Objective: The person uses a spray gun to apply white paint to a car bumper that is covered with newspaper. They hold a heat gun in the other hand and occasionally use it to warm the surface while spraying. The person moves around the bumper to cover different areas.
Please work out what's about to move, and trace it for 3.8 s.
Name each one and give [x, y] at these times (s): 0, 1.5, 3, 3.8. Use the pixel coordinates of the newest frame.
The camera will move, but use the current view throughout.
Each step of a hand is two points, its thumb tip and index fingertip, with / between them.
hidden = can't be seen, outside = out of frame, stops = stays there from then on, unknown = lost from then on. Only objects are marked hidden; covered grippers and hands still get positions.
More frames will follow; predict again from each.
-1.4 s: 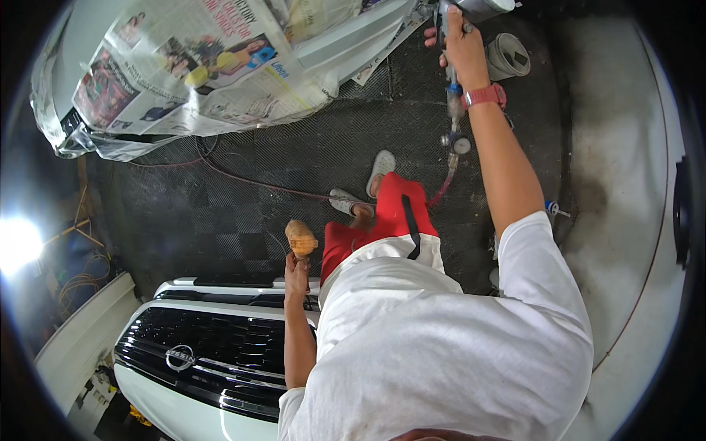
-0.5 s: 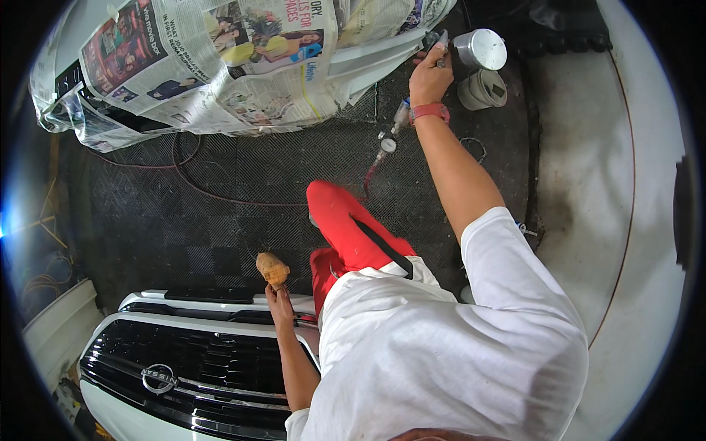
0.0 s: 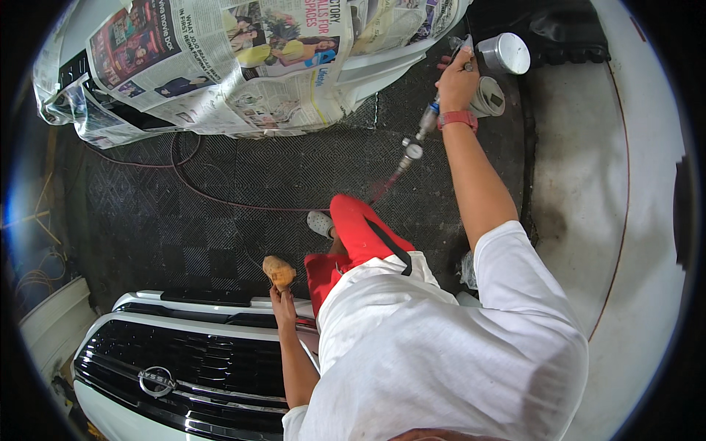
metal spray gun with paint cup: [469, 55] [481, 65] [457, 98] [431, 97]
orange heat gun: [279, 273] [301, 265] [316, 268] [314, 266]
left hand: [284, 290]/[280, 282] [308, 281]/[302, 275] [320, 286]/[312, 278] [317, 284]/[311, 277]
right hand: [465, 46]/[454, 49] [486, 53]/[465, 63] [455, 97]/[440, 100] [431, 102]/[418, 107]

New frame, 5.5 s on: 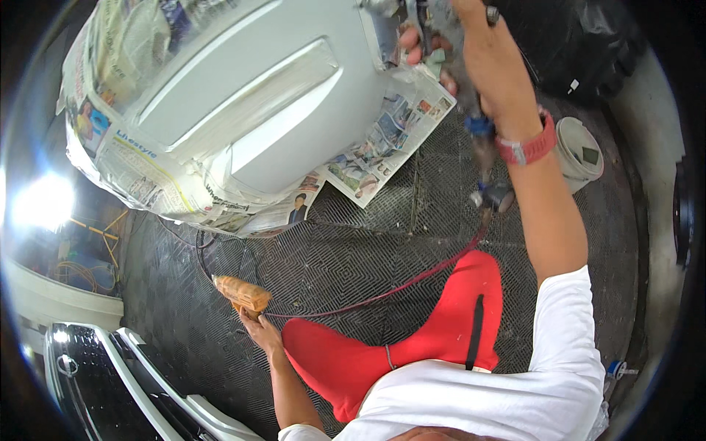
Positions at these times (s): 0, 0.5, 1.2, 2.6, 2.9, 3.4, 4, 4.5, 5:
metal spray gun with paint cup: [447, 28] outside outside [448, 30] [441, 54] [421, 53] [431, 58] [292, 135] [379, 88]
orange heat gun: [244, 295] [250, 295] [255, 295] [256, 293] [259, 292] [265, 288] [265, 287] [269, 280] [273, 276]
left hand: [259, 318]/[241, 308] [262, 316]/[246, 309] [264, 317]/[250, 308] [264, 315]/[252, 306] [268, 316]/[254, 307] [273, 311]/[258, 301] [273, 309]/[259, 300] [277, 302]/[262, 293] [280, 298]/[265, 289]
right hand: outside/[411, 3] outside outside [456, 16]/[424, 34] [445, 44]/[418, 64] [421, 47]/[400, 58] [433, 41]/[415, 63] [277, 123]/[282, 138] [378, 68]/[364, 95]

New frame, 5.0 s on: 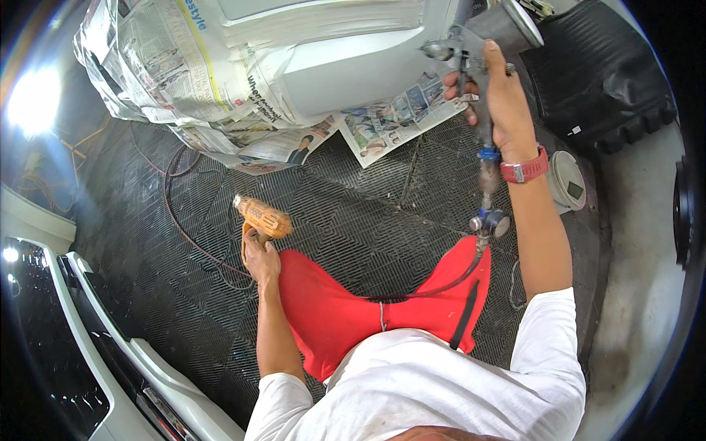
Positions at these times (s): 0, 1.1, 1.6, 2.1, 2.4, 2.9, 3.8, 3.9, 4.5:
metal spray gun with paint cup: [474, 57] [379, 107] [491, 102] [433, 128] [384, 140] [409, 150] [421, 138] [416, 139] [423, 125]
orange heat gun: [264, 218] [272, 214] [269, 216] [269, 216] [270, 218] [262, 224] [249, 243] [248, 243] [239, 252]
left hand: [265, 243]/[251, 230] [272, 239]/[260, 226] [268, 240]/[255, 227] [268, 240]/[256, 228] [268, 242]/[256, 229] [260, 250]/[248, 237] [248, 263]/[235, 254] [249, 263]/[235, 255] [239, 275]/[229, 263]
right hand: [486, 43]/[454, 58] [387, 106]/[362, 122] [499, 98]/[471, 105] [436, 136]/[414, 138] [387, 152]/[375, 143] [406, 159]/[389, 157] [426, 137]/[408, 143] [419, 141]/[402, 146] [423, 131]/[407, 132]

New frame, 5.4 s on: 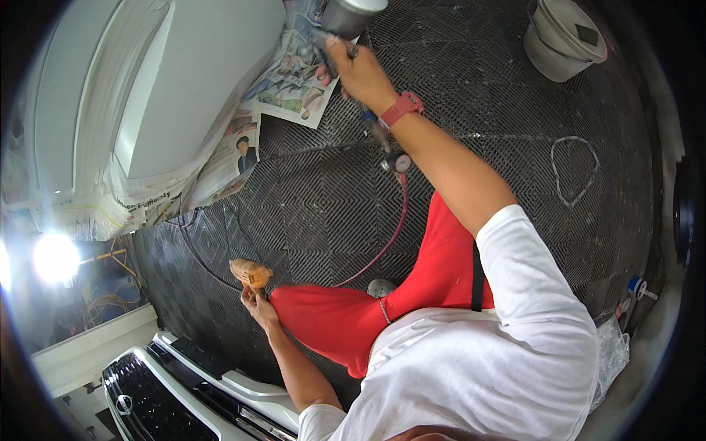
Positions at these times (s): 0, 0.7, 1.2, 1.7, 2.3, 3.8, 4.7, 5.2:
metal spray gun with paint cup: [333, 40] [342, 22] outside outside outside hidden hidden hidden
orange heat gun: [252, 275] [254, 265] [254, 263] [255, 260] [257, 255] [262, 370] [224, 365] [216, 337]
left hand: [257, 292]/[248, 285] [256, 279]/[249, 278] [258, 279]/[249, 276] [256, 274]/[250, 274] [262, 272]/[252, 270] [259, 393]/[246, 375] [225, 391]/[217, 376] [213, 353]/[216, 347]
right hand: [328, 40]/[322, 62] [347, 4]/[328, 32] outside outside outside unknown

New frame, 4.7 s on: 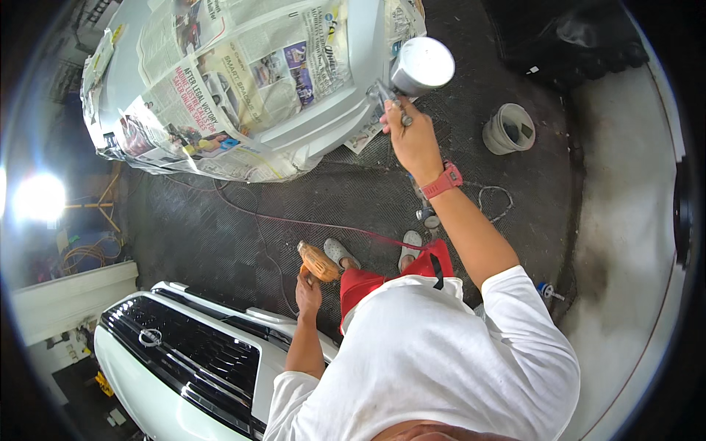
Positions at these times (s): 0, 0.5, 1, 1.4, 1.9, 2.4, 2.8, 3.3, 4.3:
metal spray gun with paint cup: [395, 95] [372, 77] [357, 85] [358, 99] [349, 91] [353, 82] [353, 106] [297, 137] [322, 155]
orange heat gun: [318, 262] [286, 261] [274, 261] [277, 264] [275, 263] [278, 265] [278, 269] [280, 272] [278, 284]
left hand: [314, 279]/[306, 273] [283, 271]/[279, 270] [269, 268]/[270, 270] [273, 271]/[273, 273] [271, 271]/[270, 272] [274, 273]/[273, 274] [274, 280]/[272, 279] [277, 282]/[274, 280] [277, 297]/[273, 292]
right hand: [388, 105]/[388, 103] [354, 81]/[367, 84] [341, 90]/[357, 96] [344, 102]/[356, 109] [334, 94]/[344, 104] [335, 80]/[346, 90] [340, 102]/[352, 111] [291, 137]/[300, 149] [314, 165]/[317, 170]

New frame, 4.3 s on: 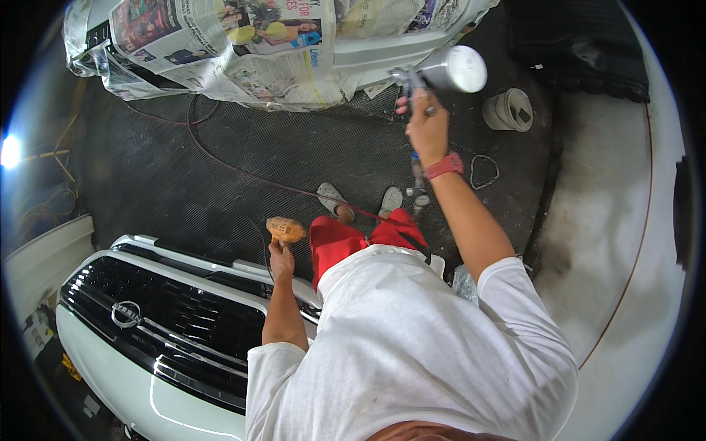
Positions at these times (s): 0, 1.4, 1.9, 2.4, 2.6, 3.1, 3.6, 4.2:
metal spray gun with paint cup: [424, 84] [500, 130] [513, 198] [493, 200] [484, 194] [473, 195] [460, 189] [437, 204]
orange heat gun: [285, 230] [368, 175] [439, 144] [392, 147] [380, 161] [411, 147] [379, 142] [436, 131]
left hand: [284, 246]/[277, 241] [376, 220]/[360, 194] [446, 177]/[442, 161] [415, 155]/[403, 155] [396, 160]/[391, 163] [425, 160]/[419, 158] [403, 154]/[397, 154] [433, 140]/[423, 135]
right hand: [416, 91]/[406, 98] [495, 135]/[497, 119] [510, 198]/[504, 191] [490, 203]/[483, 197] [481, 199]/[477, 190] [470, 201]/[469, 190] [455, 197]/[459, 185] [428, 213]/[435, 210]

